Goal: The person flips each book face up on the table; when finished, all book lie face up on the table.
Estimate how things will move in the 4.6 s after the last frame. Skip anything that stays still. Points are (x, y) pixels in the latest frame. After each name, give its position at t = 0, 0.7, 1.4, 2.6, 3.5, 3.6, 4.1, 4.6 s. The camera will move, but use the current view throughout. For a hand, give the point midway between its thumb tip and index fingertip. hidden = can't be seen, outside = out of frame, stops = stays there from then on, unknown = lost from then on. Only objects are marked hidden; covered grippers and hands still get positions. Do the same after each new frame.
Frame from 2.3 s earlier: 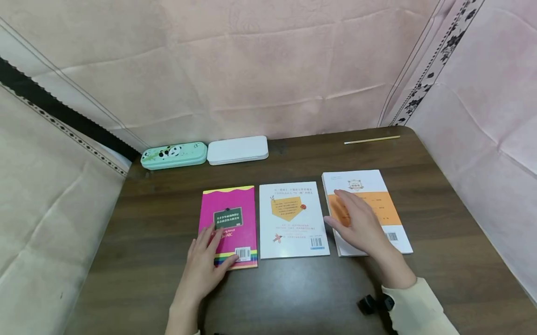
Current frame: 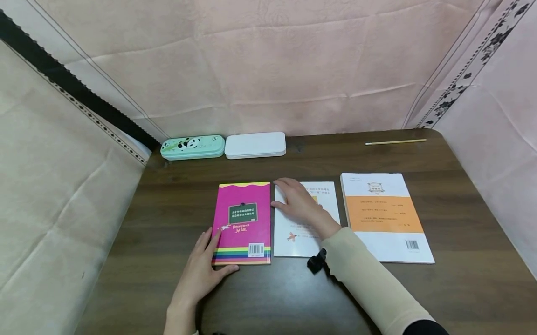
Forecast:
pink ABC book: (243, 223) (242, 224) (244, 223) (237, 210) (252, 227) stops
left hand: (228, 247) (227, 247) (222, 251) (219, 248) (209, 235) (209, 237) (213, 244) (214, 243)
right hand: (270, 192) (262, 190) (270, 187) (263, 166) (264, 186) (266, 189) (284, 209) (282, 210)

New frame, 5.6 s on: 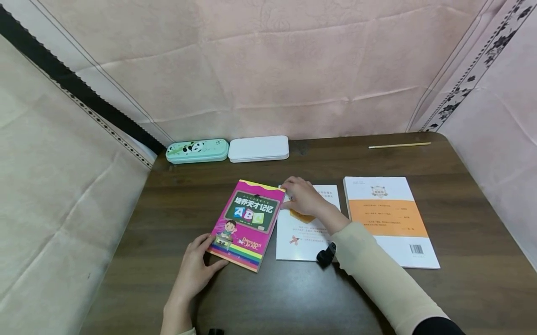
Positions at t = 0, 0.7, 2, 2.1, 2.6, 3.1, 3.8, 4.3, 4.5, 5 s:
left hand: (220, 247) (222, 246) (220, 242) (220, 242) (222, 235) (240, 234) (263, 234) (272, 234) (274, 233) (283, 239)
right hand: (277, 198) (272, 191) (265, 186) (266, 185) unknown

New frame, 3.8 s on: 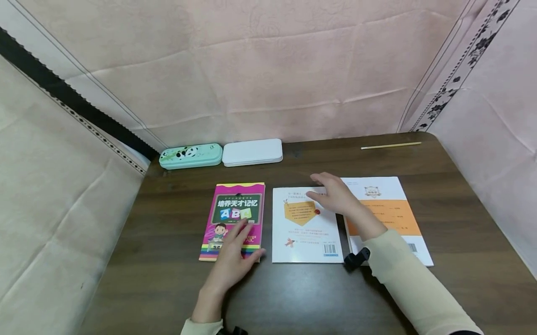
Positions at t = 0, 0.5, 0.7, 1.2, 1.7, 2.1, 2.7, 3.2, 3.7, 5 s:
white picture book with cartoon cat cover: (305, 224) (305, 224) (305, 224) (305, 224) (305, 224) (306, 224) (306, 225) (307, 224) (308, 218) (294, 200)
left hand: (258, 237) (268, 237) (269, 236) (278, 241) (285, 248) (285, 248) (284, 249) (281, 247) (274, 241) (265, 230)
right hand: (306, 185) (320, 185) (322, 185) (323, 190) (323, 191) (323, 189) (329, 190) (332, 191) (338, 187) (328, 169)

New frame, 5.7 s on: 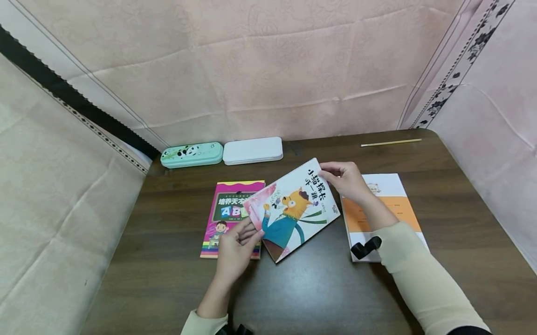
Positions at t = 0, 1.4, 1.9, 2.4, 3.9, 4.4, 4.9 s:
white picture book with cartoon cat cover: (294, 208) (285, 220) (284, 221) (289, 223) (301, 217) stops
left hand: (258, 224) (240, 226) (246, 226) (254, 232) (277, 244) (293, 237) (315, 243)
right hand: (315, 171) (304, 190) (320, 212) (323, 211) (321, 189) (330, 186) (345, 186)

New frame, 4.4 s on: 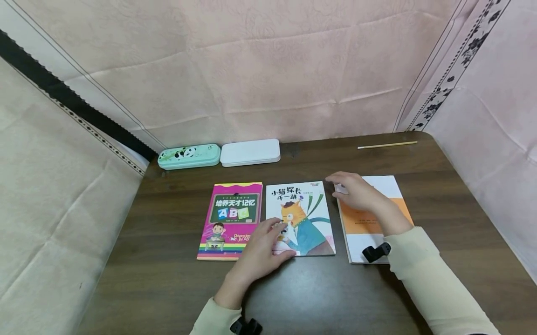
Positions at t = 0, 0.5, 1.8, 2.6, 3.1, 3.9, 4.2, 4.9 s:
left hand: (290, 238) (312, 244) (343, 248) (349, 252) (346, 252) (348, 250) (348, 249) (350, 253)
right hand: (327, 187) (342, 188) (385, 184) (385, 188) (392, 188) (395, 188) (396, 189) (401, 181)

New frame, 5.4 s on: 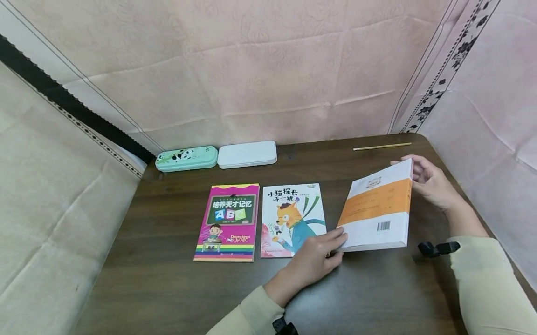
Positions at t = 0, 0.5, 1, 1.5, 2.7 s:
white and orange book: (377, 207) (371, 195) (365, 197) (364, 209) (359, 220)
left hand: (344, 244) (340, 233) (340, 238) (332, 224) (323, 213)
right hand: (397, 170) (393, 158) (389, 156) (371, 163) unknown

